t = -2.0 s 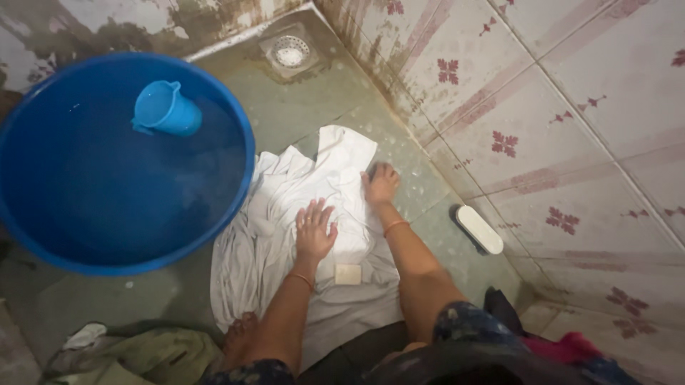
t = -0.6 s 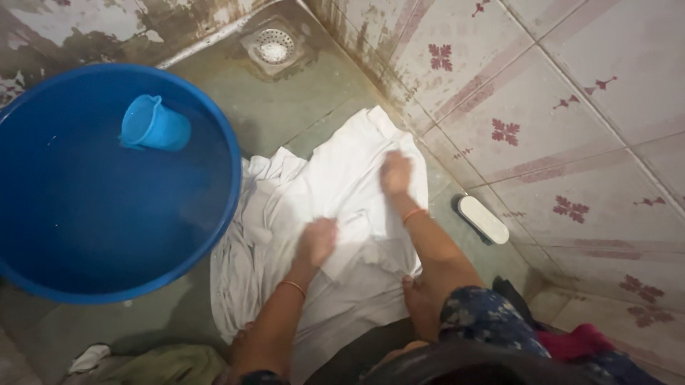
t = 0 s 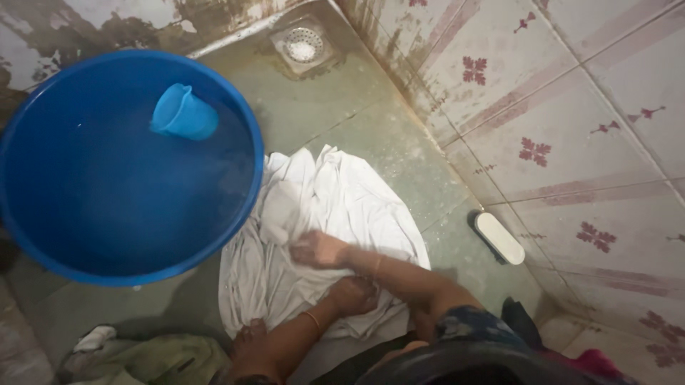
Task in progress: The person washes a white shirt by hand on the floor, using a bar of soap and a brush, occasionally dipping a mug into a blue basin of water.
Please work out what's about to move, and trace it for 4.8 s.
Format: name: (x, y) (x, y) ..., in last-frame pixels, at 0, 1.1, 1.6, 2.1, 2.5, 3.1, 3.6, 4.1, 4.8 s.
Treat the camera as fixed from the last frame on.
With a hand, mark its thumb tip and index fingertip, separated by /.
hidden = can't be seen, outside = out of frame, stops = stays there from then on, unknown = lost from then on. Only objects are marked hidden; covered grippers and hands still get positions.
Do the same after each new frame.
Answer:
white shirt: (326, 235) (328, 230) (328, 246) (343, 247) (334, 227) (346, 182) (352, 186) (353, 187) (355, 178)
bar of soap: hidden (274, 246) (221, 324) outside stops
white scrub brush: (498, 237) (498, 237) (498, 237) (498, 237) (498, 237) (498, 237) (419, 237) (361, 266) (361, 251)
left hand: (376, 302)/(368, 299) (370, 282)/(366, 271) (314, 230)/(289, 211) (328, 296)/(303, 257) (351, 273)/(342, 238) (359, 200)/(343, 173) (339, 242)/(333, 226) (221, 213)/(208, 206) (352, 262)/(338, 240)
right hand: (307, 241)/(302, 237) (286, 244)/(276, 229) (191, 303)/(157, 288) (379, 271)/(401, 237) (358, 234)/(371, 203) (428, 203)/(432, 181) (407, 242)/(418, 209) (359, 271)/(356, 238) (352, 258)/(361, 222)

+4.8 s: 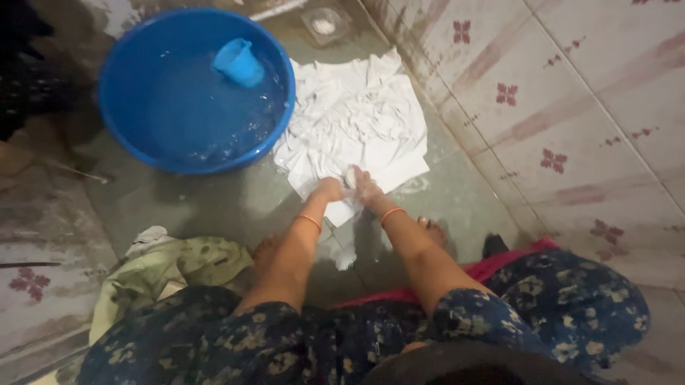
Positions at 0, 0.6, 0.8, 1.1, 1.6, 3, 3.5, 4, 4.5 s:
white scrub brush: (351, 180) (392, 166) (334, 200) (385, 170) (373, 180) (353, 183) (344, 191) (332, 193) (333, 199)
left hand: (344, 196)/(334, 180) (328, 224)/(321, 177) (328, 223)/(322, 176) (328, 223)/(322, 176) (329, 223)/(322, 176) stops
right hand: (344, 192)/(353, 163) (380, 183)/(379, 167) (346, 209)/(339, 194) (371, 188)/(373, 171) (361, 192)/(366, 179) (352, 202)/(352, 181) (351, 199)/(350, 180) (347, 196)/(350, 180) (343, 209)/(337, 191)

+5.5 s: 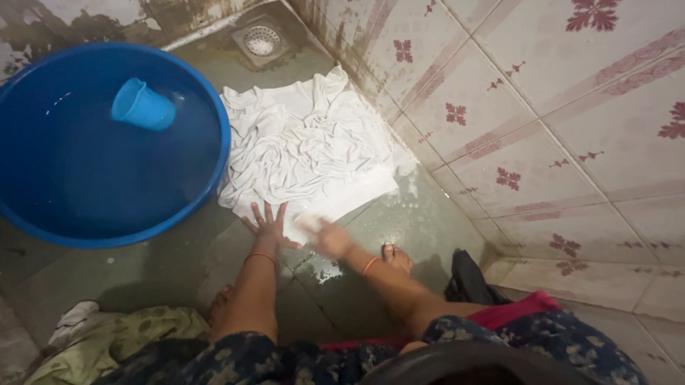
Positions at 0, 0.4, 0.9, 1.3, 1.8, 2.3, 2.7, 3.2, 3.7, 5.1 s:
white scrub brush: (308, 227) (301, 237) (309, 235) (329, 214) (318, 215) (324, 202) (377, 174) (426, 177) (432, 200) (431, 187)
left hand: (298, 249)/(284, 202) (297, 250)/(283, 202) (297, 248)/(283, 200) (301, 247)/(284, 201) (300, 248)/(284, 201) (299, 249)/(282, 203) (299, 250)/(283, 203) (302, 252)/(284, 204) (305, 224)/(314, 212) (306, 243)/(281, 210)
right hand: (315, 235)/(310, 214) (311, 244)/(306, 221) (317, 254)/(304, 233) (323, 230)/(320, 205) (323, 225)/(316, 207) (326, 213)/(324, 195) (352, 189)/(369, 176) (411, 181)/(422, 163) (381, 193)/(383, 171) (417, 197)/(433, 181)

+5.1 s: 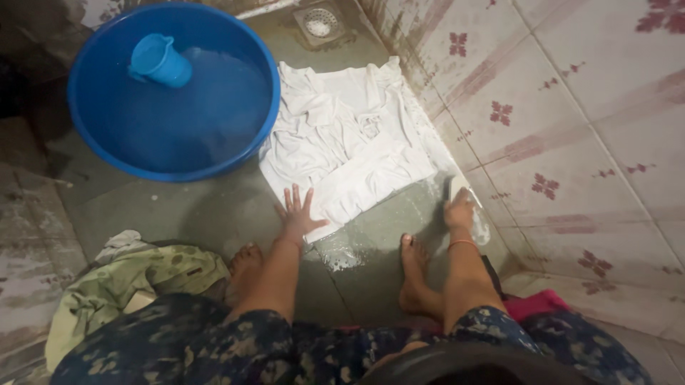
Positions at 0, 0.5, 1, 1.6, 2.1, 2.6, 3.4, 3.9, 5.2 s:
white shirt: (345, 148) (342, 133) (343, 138) (337, 139) (339, 140) (342, 139) stops
white scrub brush: (459, 192) (376, 159) (341, 196) (372, 160) (344, 188) (335, 192) (391, 153) (395, 152) (347, 184)
left hand: (326, 225)/(308, 189) (307, 228)/(297, 176) (333, 179)/(332, 168) (302, 190)/(301, 175) stops
right hand: (443, 200)/(462, 187) (362, 175)/(360, 156) (332, 205)/(341, 175) (361, 177)/(370, 152) (347, 186)/(350, 170) (329, 199)/(329, 179) (381, 164)/(387, 142) (383, 163)/(391, 145) (341, 197)/(341, 174)

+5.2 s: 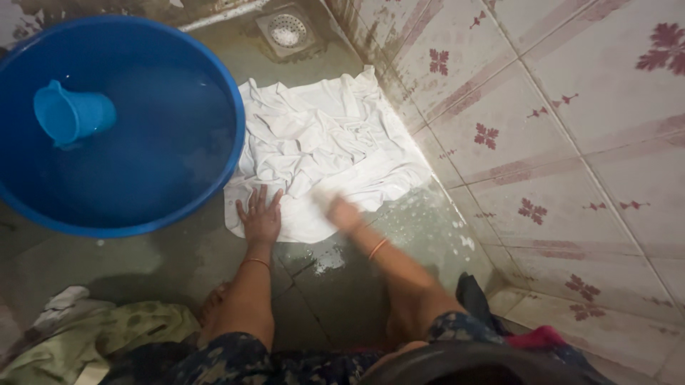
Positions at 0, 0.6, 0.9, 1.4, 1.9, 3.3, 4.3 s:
white shirt: (321, 155) (319, 156) (322, 155) (322, 156) (321, 155) (324, 151) (341, 177)
white scrub brush: (326, 201) (374, 164) (288, 223) (294, 212) (292, 217) (438, 214) (457, 206)
left hand: (278, 208)/(279, 191) (277, 209)/(278, 192) (276, 208)/(278, 190) (274, 208)/(277, 191) (276, 207)/(277, 191) (300, 204)/(291, 182) (340, 281)/(352, 277)
right hand: (321, 214)/(319, 190) (365, 171)/(372, 153) (302, 229)/(308, 206) (309, 208)/(303, 188) (293, 227)/(285, 206) (430, 212)/(441, 193) (444, 208)/(473, 199)

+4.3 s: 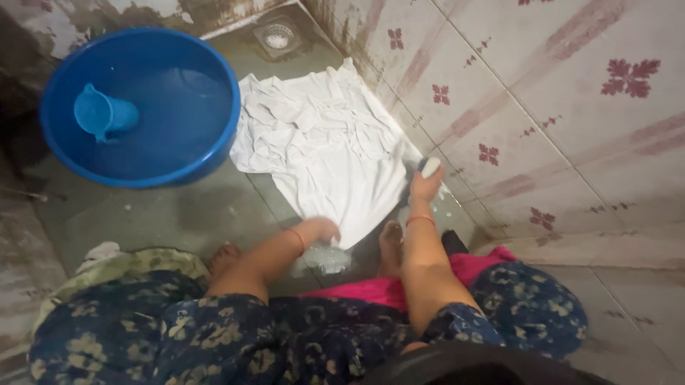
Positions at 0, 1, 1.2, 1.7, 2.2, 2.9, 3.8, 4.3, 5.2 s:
white shirt: (326, 150) (329, 169) (327, 160) (326, 161) (331, 164) (324, 151) (324, 164) (325, 157) (331, 154)
white scrub brush: (430, 168) (342, 138) (297, 129) (351, 106) (373, 136) hidden (349, 148) (300, 123) (323, 237)
left hand: (329, 244)/(341, 242) (308, 188)/(314, 182) (276, 174)/(265, 158) (284, 172)/(278, 155) (279, 171)/(274, 153) (280, 173)/(274, 155) (285, 178)/(277, 163) (268, 171)/(272, 158) (271, 161)/(273, 150)
right hand: (417, 169)/(444, 159) (335, 149)/(351, 126) (304, 141)/(296, 117) (349, 117)/(354, 91) (323, 119)/(322, 117) (323, 28)/(318, 19) (352, 163)/(349, 143) (303, 139)/(302, 121) (309, 225)/(315, 215)

